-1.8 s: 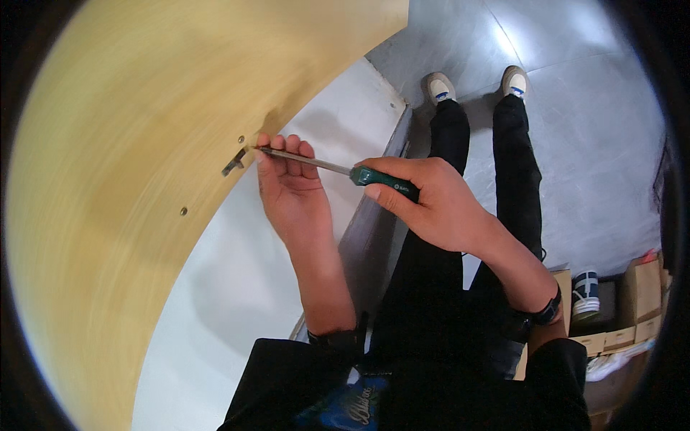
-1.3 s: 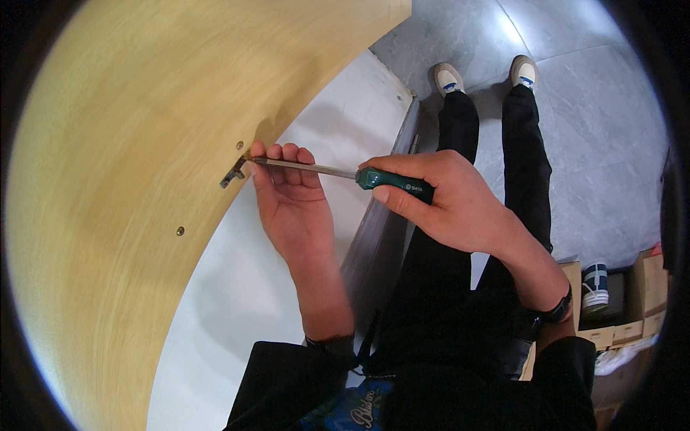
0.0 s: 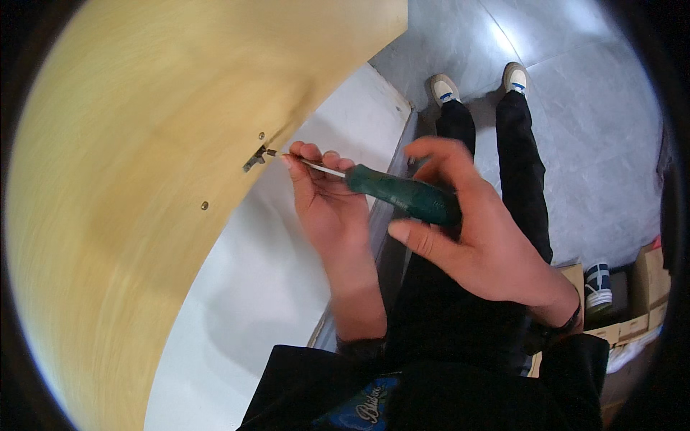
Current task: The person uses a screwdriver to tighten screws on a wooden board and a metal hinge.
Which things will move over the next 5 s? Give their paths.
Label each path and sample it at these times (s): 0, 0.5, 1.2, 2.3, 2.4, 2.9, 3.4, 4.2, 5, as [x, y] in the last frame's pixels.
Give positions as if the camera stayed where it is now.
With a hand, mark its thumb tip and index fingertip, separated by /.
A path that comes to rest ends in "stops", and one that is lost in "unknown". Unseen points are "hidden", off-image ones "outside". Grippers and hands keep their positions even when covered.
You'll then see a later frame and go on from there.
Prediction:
green-handled screwdriver: [361, 179] [354, 178] [354, 178] [347, 184] [352, 183] [347, 184] [345, 186] [357, 198] [352, 190]
left hand: [279, 164]/[292, 144] [303, 164]/[309, 134] [332, 176]/[328, 130] [323, 180]/[324, 141] [330, 185]/[328, 145] [322, 196]/[327, 153] [330, 195]/[328, 153] [244, 192]/[244, 169] [251, 170]/[251, 158]
right hand: [414, 225]/[413, 189] [422, 216]/[428, 178] [415, 210]/[427, 175] [398, 242]/[410, 191] [399, 237]/[409, 192] [394, 227]/[409, 198] [393, 234]/[410, 201] [407, 222]/[389, 189] [392, 219]/[382, 186]

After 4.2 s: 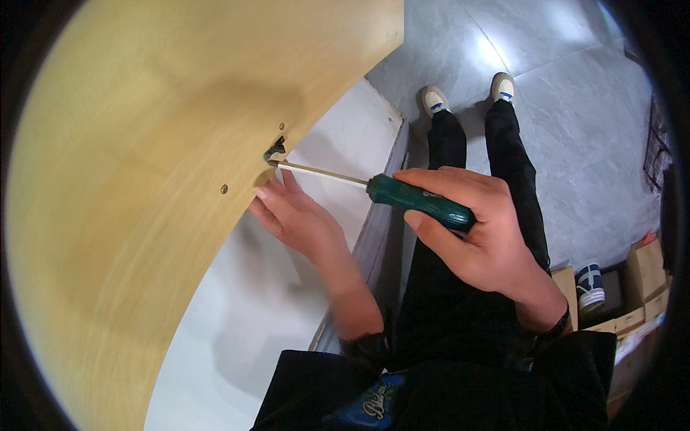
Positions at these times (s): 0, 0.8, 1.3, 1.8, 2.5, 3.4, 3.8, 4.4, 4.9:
green-handled screwdriver: [377, 187] [369, 183] [369, 188] [369, 182] [393, 164] [377, 166] [375, 167] [367, 168] [545, 180]
left hand: [255, 188]/[252, 168] [263, 166]/[262, 156] [263, 172]/[258, 157] [256, 176]/[263, 160] [246, 189]/[252, 164] [263, 181]/[278, 145] [261, 176]/[273, 140] [267, 174]/[273, 141] [308, 159]/[317, 152]
right hand: [425, 210]/[409, 178] [409, 210]/[399, 178] [406, 213]/[398, 187] [405, 194]/[406, 182] [415, 190]/[406, 163] [397, 187]/[392, 162] [397, 187]/[391, 163] [383, 179]/[384, 191] [555, 202]/[558, 182]

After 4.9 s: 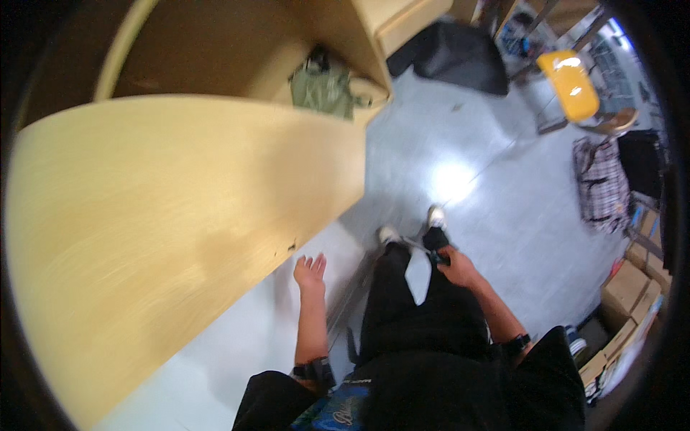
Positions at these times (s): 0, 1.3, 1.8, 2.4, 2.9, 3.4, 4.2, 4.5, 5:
green-handled screwdriver: [430, 254] [519, 42] [524, 20] [496, 8] outside outside outside [510, 71] [499, 119]
left hand: [301, 255]/[305, 255] [358, 13]/[354, 13] [335, 10]/[332, 7] [344, 3]/[341, 5] [405, 15]/[406, 21] [431, 3]/[434, 9] [505, 78]/[503, 74] [506, 106]/[507, 94] [467, 160]/[470, 149]
right hand: [439, 264]/[442, 254] [515, 45]/[510, 49] [518, 22]/[516, 27] [491, 11]/[491, 16] outside outside [442, 6]/[444, 12] [518, 89]/[511, 89] [508, 119]/[498, 120]

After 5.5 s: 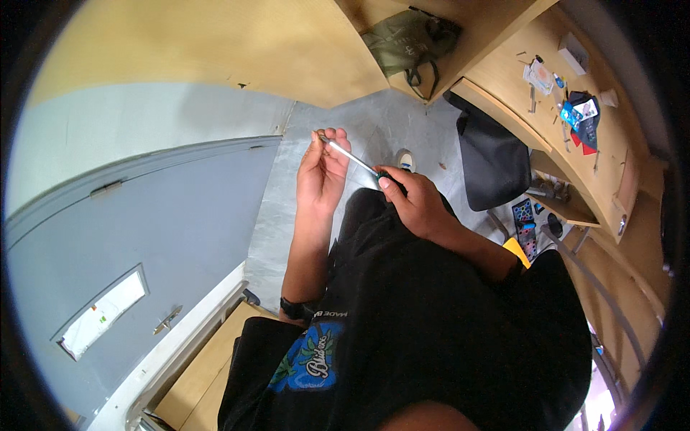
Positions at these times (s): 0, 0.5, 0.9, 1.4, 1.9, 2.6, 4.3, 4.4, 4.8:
green-handled screwdriver: [376, 175] [385, 144] [346, 120] [282, 126] [276, 132] [282, 130] [369, 90] stops
wooden cabinet door: [205, 43] [205, 43] [205, 43] [259, 52] [237, 67] [233, 61] [309, 67] stops
small metal screw: [322, 138] [351, 120] hidden hidden hidden hidden [359, 73] stops
left hand: [310, 135]/[320, 135] [348, 111]/[356, 116] [325, 93]/[325, 93] [263, 103]/[265, 103] [262, 107]/[264, 110] [266, 108]/[269, 111] [356, 73]/[362, 72] stops
right hand: [386, 180]/[382, 172] [389, 151]/[395, 144] [373, 111]/[373, 108] [376, 81]/[384, 75] [361, 87]/[368, 81] [344, 81]/[353, 74] [368, 93]/[368, 87] stops

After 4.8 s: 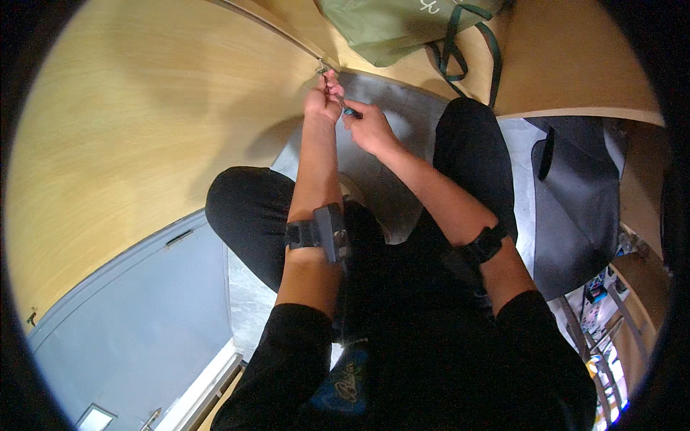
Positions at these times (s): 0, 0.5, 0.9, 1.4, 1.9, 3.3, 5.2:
green-handled screwdriver: [347, 110] [344, 106] [353, 103] stops
left hand: [319, 75]/[327, 70] [318, 71]/[330, 66] [325, 70]/[335, 68] [326, 77]/[339, 71] [307, 124]/[312, 124] [319, 103]/[322, 107] [337, 77]/[353, 83]
right hand: [344, 116]/[343, 105] [345, 114]/[348, 96] [352, 111]/[352, 95] [351, 110]/[352, 94] [351, 108]/[354, 94] [359, 110]/[362, 90] [365, 126]/[360, 130]

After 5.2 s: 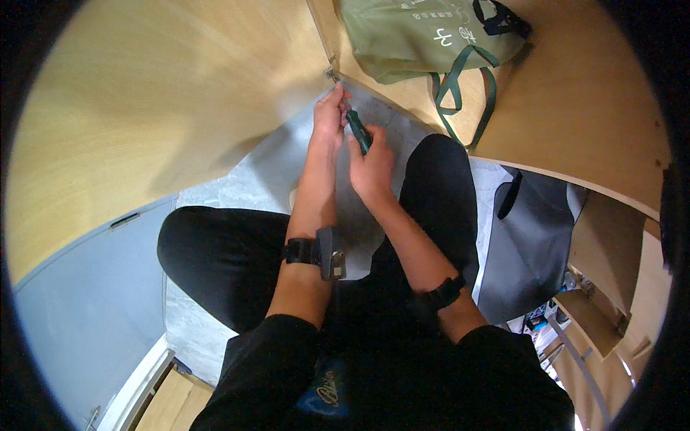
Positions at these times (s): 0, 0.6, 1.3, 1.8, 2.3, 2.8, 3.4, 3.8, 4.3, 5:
green-handled screwdriver: [351, 115] [352, 112] [350, 114] [354, 112] [353, 114] [350, 115] [426, 173] [424, 203] stops
small metal screw: hidden hidden hidden hidden hidden hidden [343, 105] [366, 111] [368, 107] [372, 106]
left hand: [338, 82]/[352, 94] [341, 79]/[351, 90] [339, 79]/[349, 88] [341, 78]/[349, 89] [344, 77]/[349, 89] [307, 88]/[314, 80] [333, 89]/[350, 65] [356, 98]/[364, 67] [363, 99]/[367, 62] [371, 106]/[367, 65]
right hand: [357, 139]/[348, 142] [357, 130]/[374, 118] [367, 129]/[358, 125] [358, 130]/[364, 122] [362, 131]/[349, 133] [367, 127]/[348, 125] [425, 212]/[429, 186] [430, 241]/[438, 211] [439, 243]/[452, 212] [433, 243]/[452, 214]

